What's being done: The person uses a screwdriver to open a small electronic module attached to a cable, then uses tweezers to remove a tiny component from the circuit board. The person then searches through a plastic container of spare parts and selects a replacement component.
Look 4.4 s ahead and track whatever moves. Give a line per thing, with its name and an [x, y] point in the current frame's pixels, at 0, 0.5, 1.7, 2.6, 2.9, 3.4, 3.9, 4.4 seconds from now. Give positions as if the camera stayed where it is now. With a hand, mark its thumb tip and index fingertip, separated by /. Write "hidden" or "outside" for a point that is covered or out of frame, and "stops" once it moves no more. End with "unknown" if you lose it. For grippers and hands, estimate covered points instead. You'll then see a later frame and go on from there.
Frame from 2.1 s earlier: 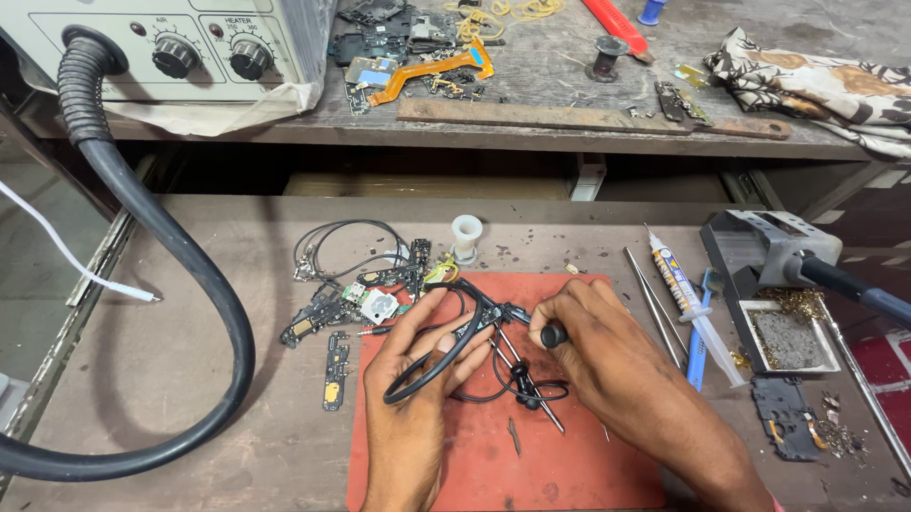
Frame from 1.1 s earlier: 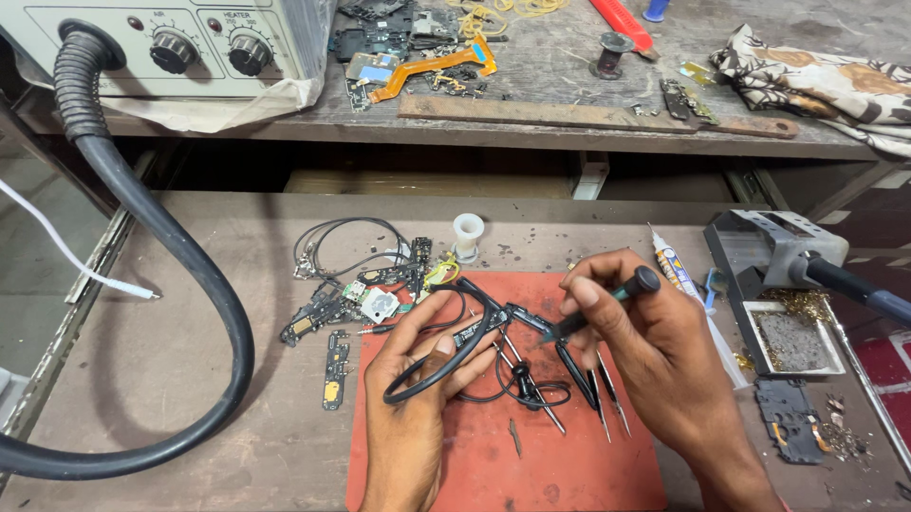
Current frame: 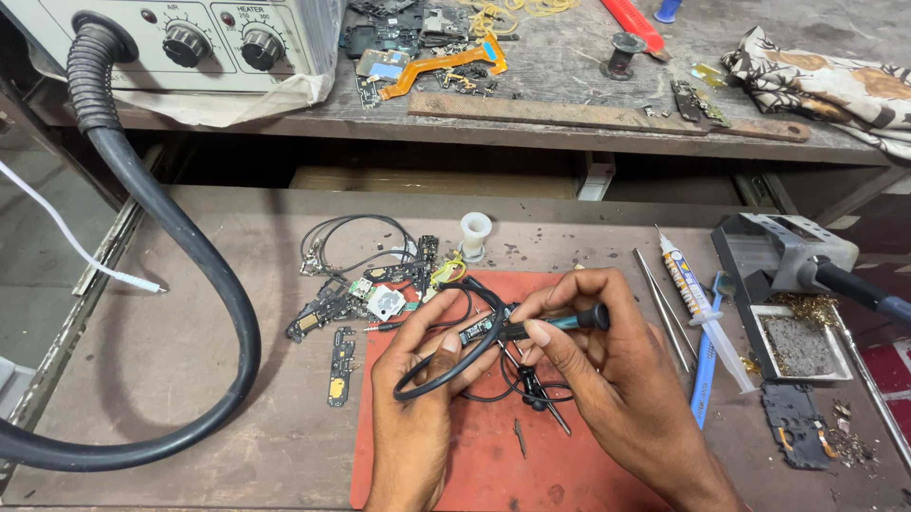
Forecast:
black and teal precision screwdriver: [551, 324] [549, 325] [535, 354] [539, 364] [535, 359] [537, 362] [531, 358] [539, 365]
left hand: [451, 332]/[456, 295] [451, 334]/[455, 299] [443, 331]/[443, 287] [442, 330]/[440, 288] stops
right hand: [541, 332]/[555, 308] [538, 330]/[553, 309] [523, 365]/[518, 344] [518, 361]/[530, 316] [511, 372]/[533, 312] [522, 362]/[531, 307] [512, 384]/[529, 312] [516, 361]/[526, 312]

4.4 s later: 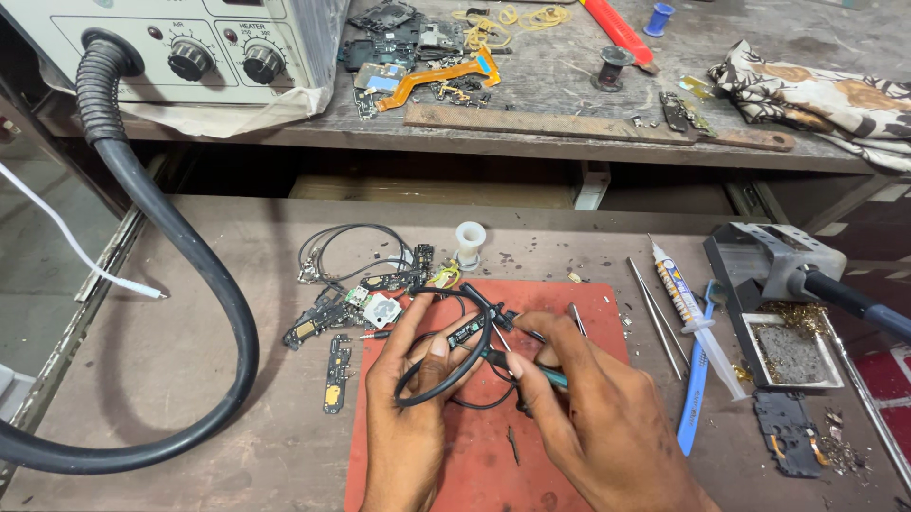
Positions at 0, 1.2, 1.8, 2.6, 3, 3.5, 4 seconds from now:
black and teal precision screwdriver: [535, 370] [541, 364] [547, 367] [528, 356] [505, 368] [488, 375] [531, 351]
right hand: [512, 366]/[522, 318] [520, 380]/[530, 317] [556, 341]/[540, 322] [498, 371]/[500, 337] [490, 381]/[482, 345] [481, 390]/[491, 366] [516, 362]/[507, 335]

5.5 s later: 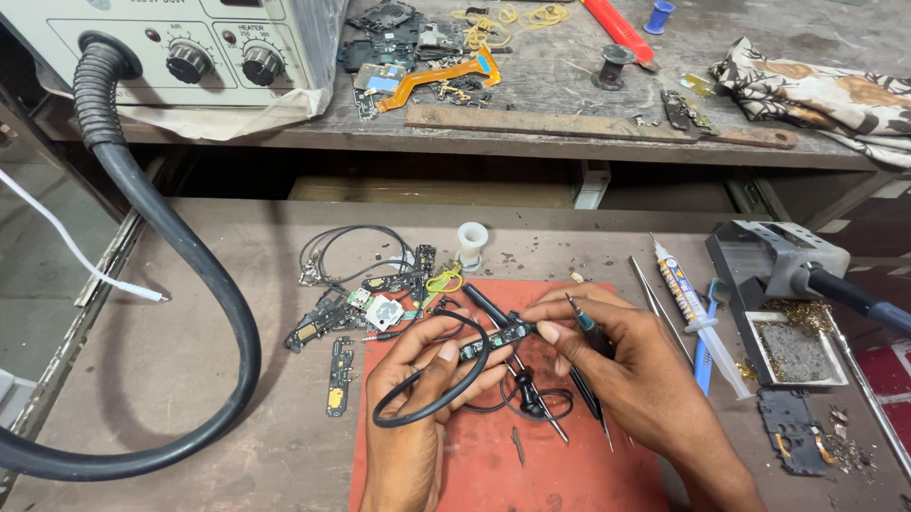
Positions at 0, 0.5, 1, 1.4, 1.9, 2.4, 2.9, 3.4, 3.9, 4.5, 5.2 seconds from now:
black neckband earphone cable with small circuit module: [494, 340] [509, 339] [508, 341] [509, 337] [513, 330] [507, 332] [499, 333] [503, 338] [507, 346] [521, 343] [516, 353]
black and teal precision screwdriver: [594, 331] [589, 335] [585, 346] [594, 353] [610, 360] [604, 343] [600, 329] [586, 333] [586, 338] [599, 331] [610, 336]
left hand: [447, 339]/[462, 323] [461, 351]/[464, 325] [480, 358]/[481, 337] [481, 355]/[481, 335] [486, 351]/[485, 335] [474, 348]/[472, 328] [446, 335]/[473, 321] [426, 334]/[476, 321] [429, 339]/[462, 306] [435, 359]/[397, 298] [452, 378]/[448, 365]
right hand: [548, 330]/[525, 318] [536, 348]/[532, 318] [535, 352]/[532, 336] [531, 353]/[537, 337] [537, 339]/[543, 330] [535, 345]/[532, 328] [540, 341]/[540, 324] [525, 349]/[528, 315] [535, 359]/[527, 335] [552, 348]/[545, 328] [543, 355]/[531, 332]

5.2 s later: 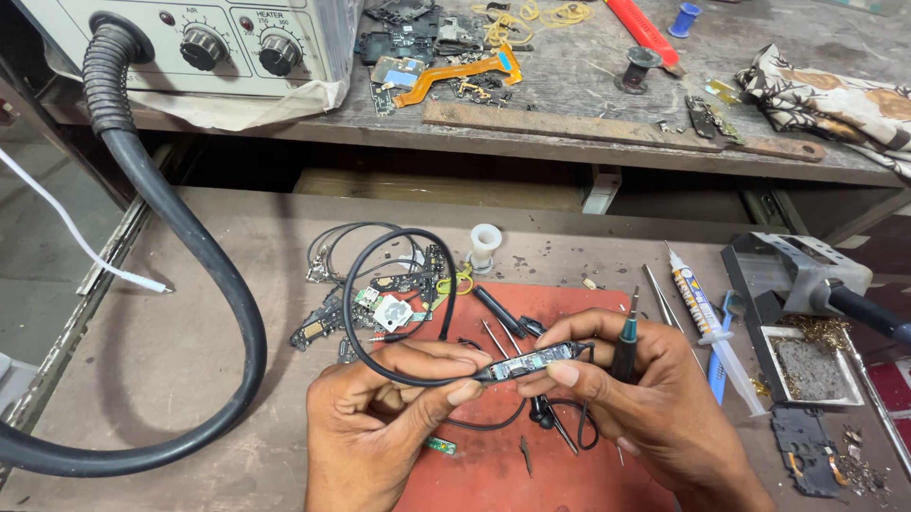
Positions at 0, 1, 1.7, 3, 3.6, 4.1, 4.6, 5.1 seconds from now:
black neckband earphone cable with small circuit module: [530, 363] [519, 364] [523, 354] [474, 338] [437, 328] [438, 320] [440, 315] [460, 326]
black and teal precision screwdriver: [625, 348] [610, 345] [608, 344] [633, 329] [596, 315] stops
long metal tweezers: [539, 401] [539, 401] [539, 401] [539, 401] [539, 401] [539, 401] [581, 355] [593, 347]
left hand: [465, 386]/[461, 373] [454, 362]/[454, 353] [477, 375]/[471, 336] [455, 352]/[455, 322] [418, 341]/[421, 310] [419, 331]/[420, 302] [423, 326]/[424, 295] [444, 335]/[448, 303]
right hand: [556, 365]/[544, 341] [551, 370]/[541, 345] [542, 363]/[537, 338] [606, 339]/[616, 316] [583, 439]/[585, 402] [572, 460]/[567, 372] [643, 384]/[656, 335] [611, 340]/[605, 311]

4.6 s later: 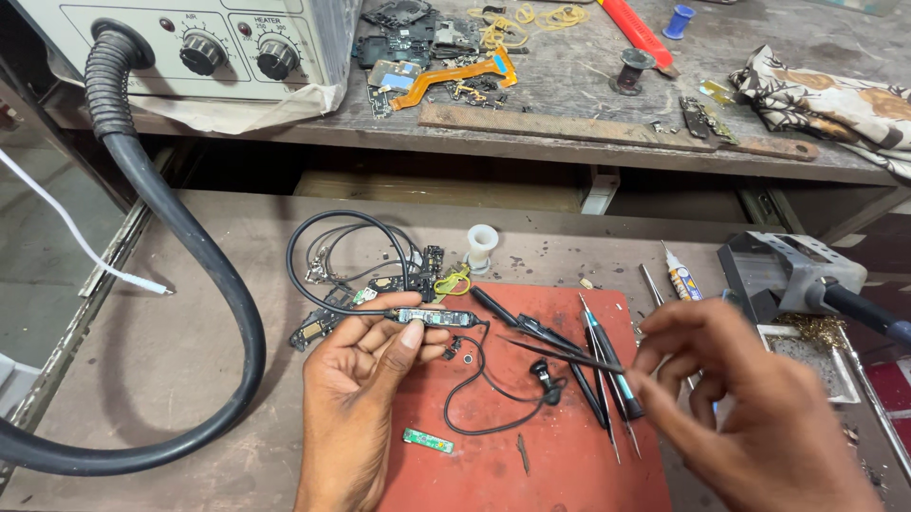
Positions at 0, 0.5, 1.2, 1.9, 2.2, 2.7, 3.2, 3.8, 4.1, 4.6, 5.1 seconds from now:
black neckband earphone cable with small circuit module: [434, 317] [454, 328] [477, 339] [489, 351] [491, 355] [497, 355] [492, 361] [504, 373] [511, 377] [517, 383] [511, 376]
long metal tweezers: [572, 356] [581, 347] [659, 311] [638, 338] [636, 354] [635, 386] [593, 418] [600, 307] [586, 294] [573, 299] [620, 289]
left hand: [417, 328]/[418, 297] [437, 337]/[442, 305] [454, 349]/[459, 316] [467, 364]/[473, 328] [469, 367]/[477, 329] [472, 370]/[478, 329] [476, 377]/[483, 344] [485, 386]/[492, 352] [491, 388]/[497, 353] [490, 389]/[501, 356] [485, 384]/[496, 352]
right hand: [636, 383]/[649, 335] [603, 341]/[597, 311] [600, 332]/[593, 319] [583, 355]/[578, 335] [569, 358]/[569, 337] [564, 372]/[564, 347] [533, 386]/[535, 366] [564, 341]/[555, 323] [563, 328]/[546, 320] [566, 321]/[548, 324] [603, 313]/[577, 302]

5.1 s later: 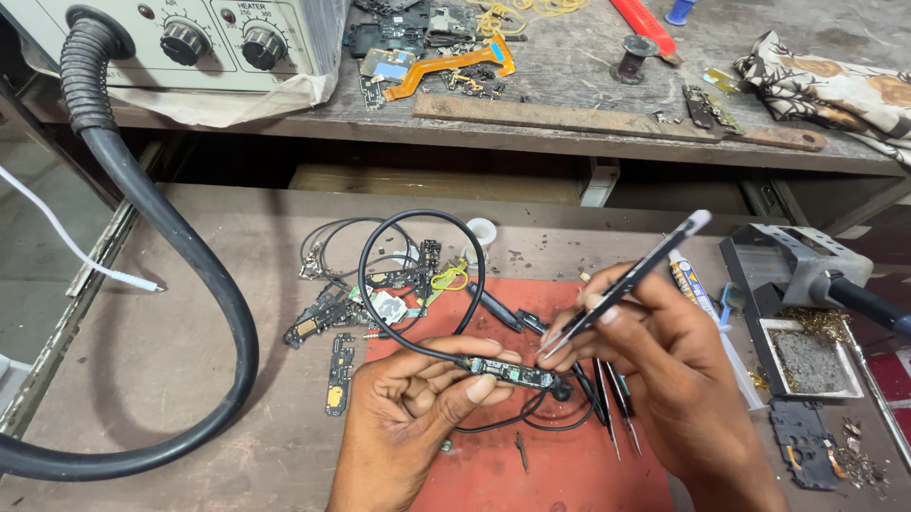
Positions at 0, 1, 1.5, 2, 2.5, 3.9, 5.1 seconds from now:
black neckband earphone cable with small circuit module: [511, 373] [494, 354] [491, 352] [490, 349] [488, 349] [502, 353] [510, 344]
long metal tweezers: [625, 284] [637, 318] [609, 341] [615, 345] [620, 348] [613, 350] [594, 330]
left hand: [484, 382]/[495, 349] [463, 365]/[473, 333] [463, 361]/[476, 328] [459, 360]/[470, 323] [459, 358]/[470, 323] [471, 373]/[483, 328] [481, 371]/[504, 329]
right hand: [606, 308]/[579, 296] [652, 362]/[582, 334] [548, 366]/[539, 348] [542, 366]/[543, 338] [556, 367]/[545, 347] [543, 368]/[539, 334] [579, 328]/[551, 360]

